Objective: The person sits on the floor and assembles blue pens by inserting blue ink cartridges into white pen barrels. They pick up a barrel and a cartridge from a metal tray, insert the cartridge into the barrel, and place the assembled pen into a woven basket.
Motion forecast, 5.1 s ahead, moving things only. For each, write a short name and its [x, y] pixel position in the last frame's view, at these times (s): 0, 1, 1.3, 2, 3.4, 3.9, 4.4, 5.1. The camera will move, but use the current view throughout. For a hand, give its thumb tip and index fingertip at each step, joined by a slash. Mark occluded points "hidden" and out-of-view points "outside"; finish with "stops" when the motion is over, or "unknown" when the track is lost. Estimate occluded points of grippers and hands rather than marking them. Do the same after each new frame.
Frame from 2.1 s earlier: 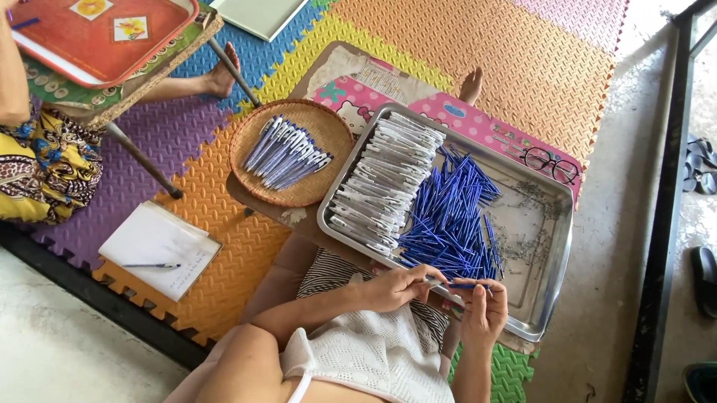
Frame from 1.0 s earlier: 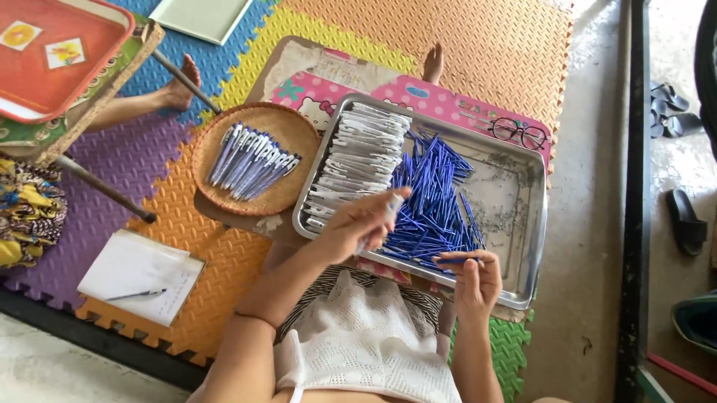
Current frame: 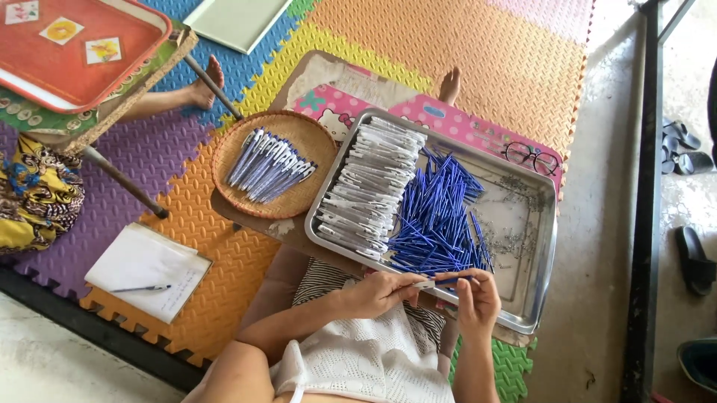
white pen barrel: [417, 285] [421, 280] [428, 279] [428, 278] [447, 248] [452, 236] [429, 273] [403, 271]
blue pen insert: [451, 281] [445, 279] hidden hidden [470, 233] [472, 225] hidden hidden
left hand: [417, 292]/[432, 280] [421, 288]/[433, 286] [427, 287]/[442, 270] [428, 286]/[438, 290] [444, 267]/[464, 254] [433, 257]/[442, 257] [414, 282]/[424, 274] [387, 273]/[398, 273]
right hand: [461, 281]/[458, 276] [446, 279]/[436, 266] [453, 279]/[447, 269] [448, 278]/[442, 273] [478, 246]/[468, 225] [435, 240]/[436, 220] [459, 271]/[419, 271] [401, 281]/[414, 250]

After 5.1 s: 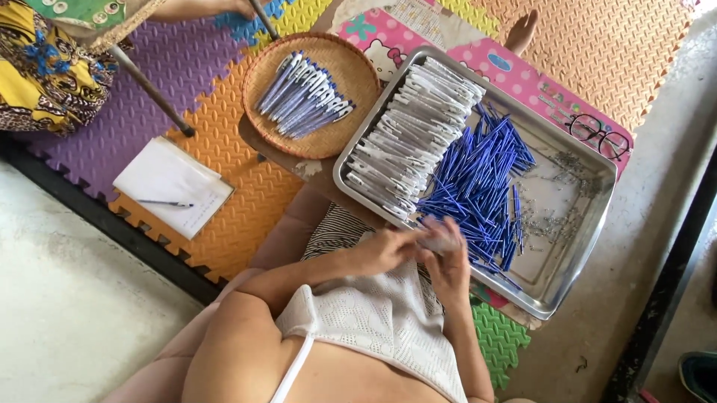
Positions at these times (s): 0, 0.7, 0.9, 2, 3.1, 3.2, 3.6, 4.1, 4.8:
white pen barrel: [431, 238] [284, 79] [278, 82] stops
blue ink cartridge: hidden hidden hidden hidden hidden [519, 253] [510, 234] [548, 259] [521, 259]
left hand: [416, 239]/[428, 240] [289, 104]/[291, 85] [245, 108]/[242, 87] [454, 177]/[484, 174] [506, 212]/[506, 204] [509, 211]/[507, 205] [516, 218]/[525, 218] [478, 236]/[486, 227] [484, 246]/[488, 240]
right hand: [428, 248]/[449, 219] [529, 264]/[549, 253] [527, 263]/[544, 253] [526, 266]/[541, 255] [523, 257]/[539, 248] [511, 244]/[521, 239] [496, 236]/[509, 220] [542, 254]/[543, 250] [531, 262]/[516, 255]

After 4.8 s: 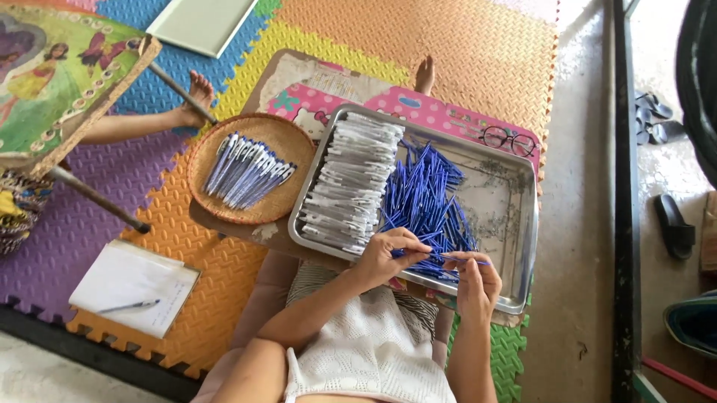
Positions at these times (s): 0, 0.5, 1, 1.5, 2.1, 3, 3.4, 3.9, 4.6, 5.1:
blue ink cartridge: [463, 261] [453, 272] [487, 272] [479, 268] [469, 259] [451, 235] [413, 251] hidden hidden hidden
white pen barrel: hidden hidden hidden hidden [375, 139] [406, 216] [389, 253] [347, 244] [418, 290] [414, 269]
left hand: [427, 258]/[429, 252] [439, 273]/[445, 245] [380, 163]/[401, 141] [377, 145]/[376, 147] [389, 149]/[396, 143] [412, 223]/[424, 220] [392, 259]/[409, 250] [352, 223]/[364, 207] [421, 298]/[437, 287] [417, 275]/[434, 263]
right hand: [471, 260]/[459, 258] [451, 269]/[445, 262] [495, 281]/[495, 274] [490, 279]/[488, 271] [488, 271]/[482, 260] [474, 247]/[466, 238] [422, 252]/[418, 245] [421, 186]/[447, 130] [469, 279]/[436, 268] [507, 243]/[507, 231]

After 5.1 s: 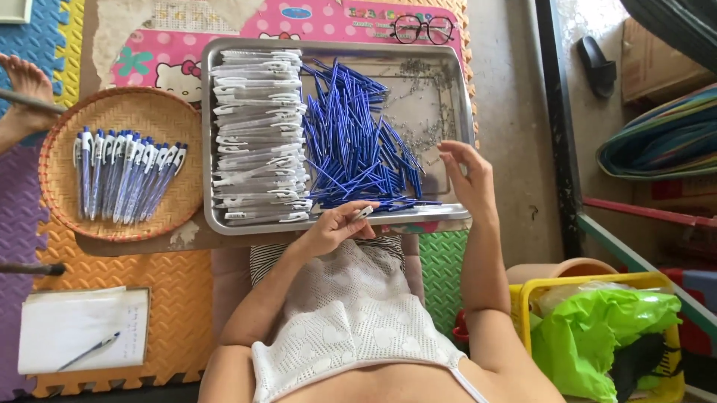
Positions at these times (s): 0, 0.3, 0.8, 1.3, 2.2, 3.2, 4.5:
white pen barrel: [358, 216] [359, 217] [360, 218] [359, 218] [342, 220] [310, 198] [351, 206]
blue pen plunger: hidden hidden hidden hidden [409, 142] [364, 145] [383, 212]
left hand: [364, 221]/[377, 202] [363, 223]/[377, 203] [363, 225]/[378, 206] [364, 225]/[377, 207] [350, 208]/[362, 191] [309, 190]/[317, 173] [373, 221]/[371, 218]
right hand: [444, 156]/[441, 143] [407, 172]/[405, 160] [418, 152]/[415, 142] [369, 120]/[373, 115] [404, 141]/[404, 135] [369, 153]/[364, 148] [392, 220]/[379, 205]

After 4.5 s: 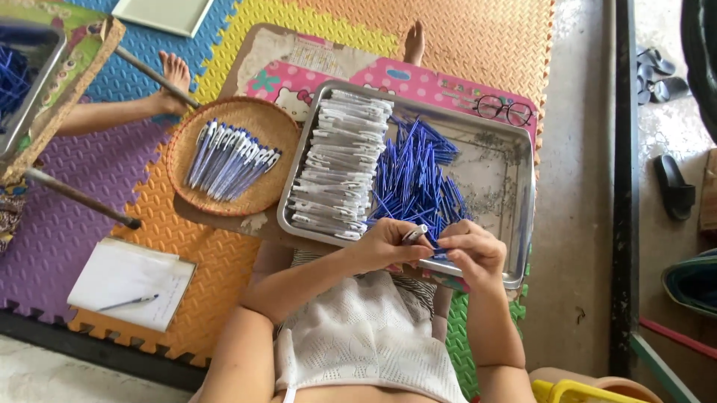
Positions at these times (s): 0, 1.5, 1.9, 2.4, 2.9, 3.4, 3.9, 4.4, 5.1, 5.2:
white pen barrel: [412, 235] [416, 249] [422, 242] [428, 236] [430, 218] [428, 219] [424, 232] [403, 255] [413, 264] [412, 264]
blue pen plunger: [440, 249] [460, 224] [453, 225] [451, 218] [449, 190] [443, 195] [441, 223] [424, 247] [437, 256] [435, 255]
left hand: [429, 254]/[428, 251] [415, 266]/[440, 246] [423, 258]/[445, 237] [425, 254]/[448, 241] [431, 248]/[456, 234] [427, 245]/[451, 232] [415, 255]/[427, 247] [396, 266]/[406, 259] [403, 274]/[417, 269] [404, 273]/[420, 266]
right hand: [447, 257]/[438, 242] [475, 219]/[466, 211] [462, 218]/[451, 212] [455, 212]/[445, 210] [458, 195]/[449, 168] [455, 207]/[437, 186] [407, 243]/[430, 190] [413, 257]/[394, 242] [428, 256]/[403, 260] [400, 262]/[402, 256]

